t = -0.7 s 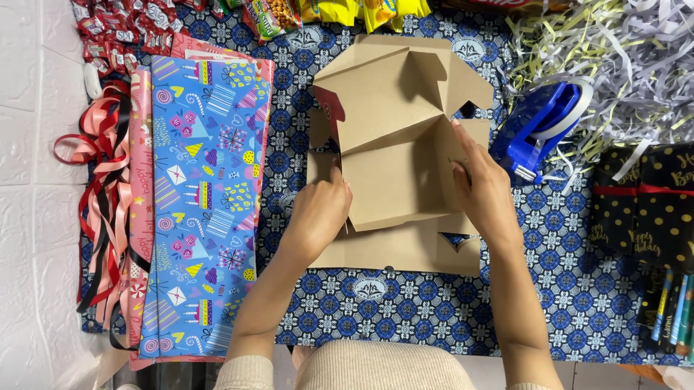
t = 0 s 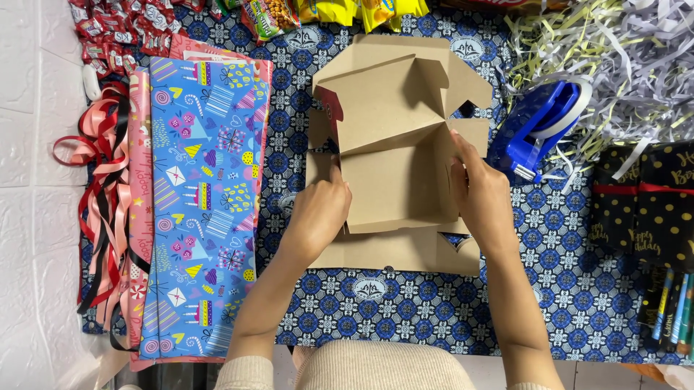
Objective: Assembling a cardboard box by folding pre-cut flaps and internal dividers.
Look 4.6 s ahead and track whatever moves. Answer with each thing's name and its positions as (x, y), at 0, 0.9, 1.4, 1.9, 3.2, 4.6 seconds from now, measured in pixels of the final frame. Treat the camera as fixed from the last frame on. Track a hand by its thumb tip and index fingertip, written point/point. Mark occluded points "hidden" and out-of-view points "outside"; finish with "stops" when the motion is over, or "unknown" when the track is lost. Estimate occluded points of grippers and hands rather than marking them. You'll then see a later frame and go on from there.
brown cardboard box with hinged lid: (393, 148) (384, 154) (383, 155) (372, 167) (372, 170) (401, 130)
left hand: (344, 190)/(333, 171) (428, 247)/(439, 220) (419, 242)/(435, 216) (419, 236)/(435, 223) (413, 244)/(417, 217) (347, 173)/(344, 144)
right hand: (458, 164)/(453, 135) (444, 188)/(443, 170) (446, 182)/(449, 190) (442, 188)/(445, 195) (431, 204)/(431, 181) (452, 166)/(458, 140)

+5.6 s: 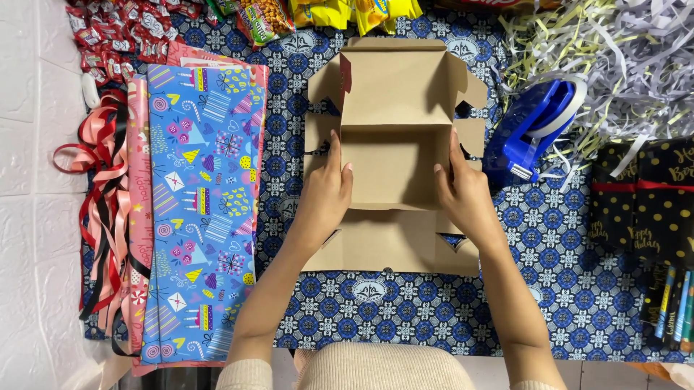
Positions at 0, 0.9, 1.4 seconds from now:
right hand: (442, 168)/(454, 133) (446, 162)/(446, 149) (450, 162)/(448, 137)

